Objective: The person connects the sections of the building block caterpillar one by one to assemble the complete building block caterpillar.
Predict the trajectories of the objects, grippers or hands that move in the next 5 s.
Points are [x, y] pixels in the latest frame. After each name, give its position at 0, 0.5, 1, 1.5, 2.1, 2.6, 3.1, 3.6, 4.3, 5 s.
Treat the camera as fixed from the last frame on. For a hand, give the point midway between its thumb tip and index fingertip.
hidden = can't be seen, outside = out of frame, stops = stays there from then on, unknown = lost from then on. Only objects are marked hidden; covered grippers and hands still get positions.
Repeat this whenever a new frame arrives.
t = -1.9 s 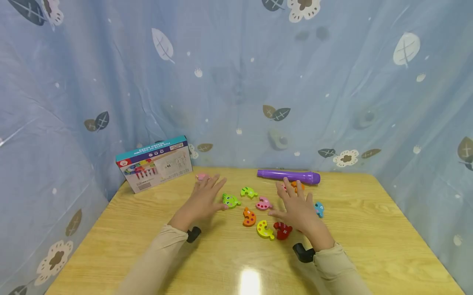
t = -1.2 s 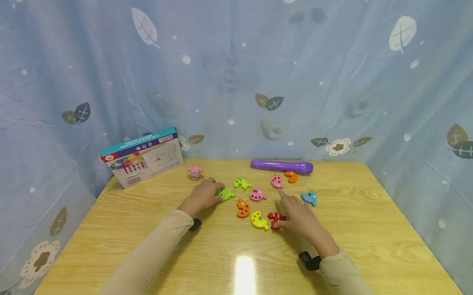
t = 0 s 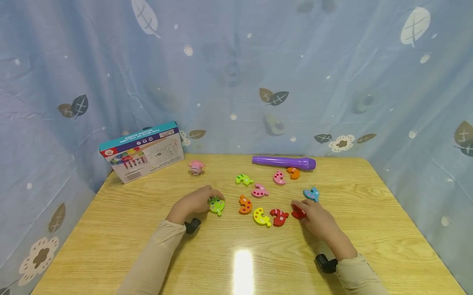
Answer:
red caterpillar block: [298, 212] [299, 211] [256, 203] [224, 214] stops
orange dotted caterpillar block: [245, 206] [245, 206] [245, 206] [245, 206] [245, 206] [245, 206] [243, 206] [245, 206] [239, 214] [235, 216]
right hand: [300, 212] [300, 211] [255, 203] [224, 214] [223, 214] [223, 217] [239, 207] [241, 208] [237, 216] [234, 219]

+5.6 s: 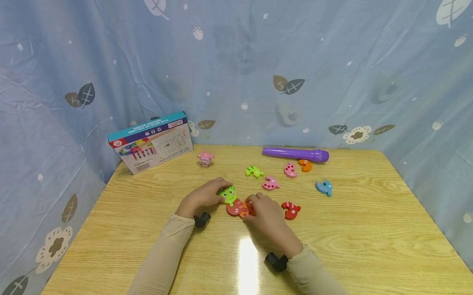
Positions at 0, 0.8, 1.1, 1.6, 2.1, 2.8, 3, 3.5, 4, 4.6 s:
light pink dotted caterpillar block: [270, 184] [269, 183] [267, 183] [258, 190] [250, 197] stops
green striped caterpillar block: [254, 171] [254, 171] [254, 171] [254, 171] [254, 171] [254, 171] [254, 171] [253, 169] [252, 174] [253, 183]
right hand: [247, 211] [271, 188] [268, 190] [255, 194] [247, 199] [247, 204] [249, 199] [252, 176] [253, 178] [253, 185]

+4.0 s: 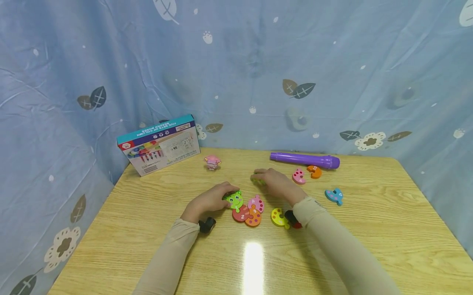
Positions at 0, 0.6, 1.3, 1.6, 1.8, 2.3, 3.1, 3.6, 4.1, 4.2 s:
green striped caterpillar block: [259, 179] [260, 189] [260, 196] stops
blue caterpillar block: [335, 196] [335, 196] [335, 196] [335, 196] [335, 196] [335, 196] [332, 194] [335, 195] [330, 193] [325, 191]
right hand: [260, 183] [260, 190] [258, 197] [257, 198] [256, 199] [275, 187] [327, 193] [334, 196] [329, 194] [323, 191]

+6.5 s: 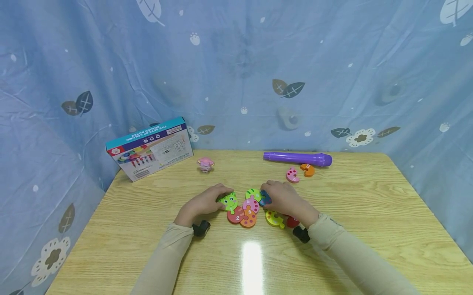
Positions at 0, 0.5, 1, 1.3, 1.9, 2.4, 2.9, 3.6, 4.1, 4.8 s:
yellow dotted caterpillar block: [274, 219] [274, 219] [269, 216] [265, 219] [271, 217] [275, 217] [280, 199] stops
right hand: [263, 201] [269, 204] [271, 223] [264, 224] [272, 229] [273, 223] [277, 204] [275, 203] [282, 202] [290, 221]

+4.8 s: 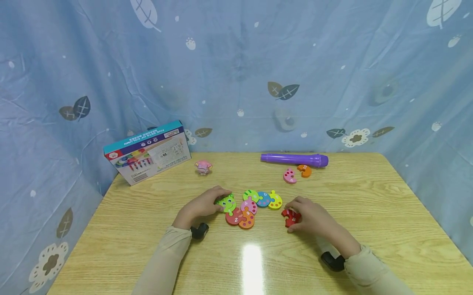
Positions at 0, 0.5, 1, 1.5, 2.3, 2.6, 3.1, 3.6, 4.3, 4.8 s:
dark red striped caterpillar block: [290, 217] [292, 213] [282, 193] [275, 189] stops
right hand: [288, 222] [290, 216] [281, 196] [274, 191] [275, 192] [276, 191] [289, 180] [289, 180] [291, 182] [287, 178]

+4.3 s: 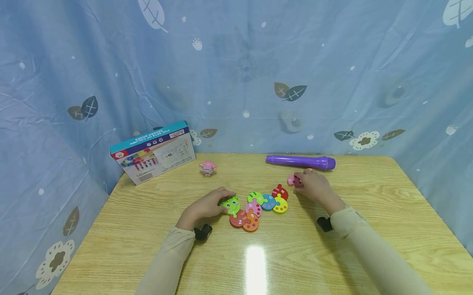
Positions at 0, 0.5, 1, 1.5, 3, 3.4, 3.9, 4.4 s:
pink spotted caterpillar block: [295, 181] [293, 181] [290, 182] [281, 186] stops
orange caterpillar tail block: [310, 170] [310, 170] [310, 170] [310, 170] hidden [311, 176] [312, 177] [305, 185]
right hand: [297, 184] [293, 181] [287, 182] [279, 186] [298, 180] [309, 177] [310, 178] [304, 186]

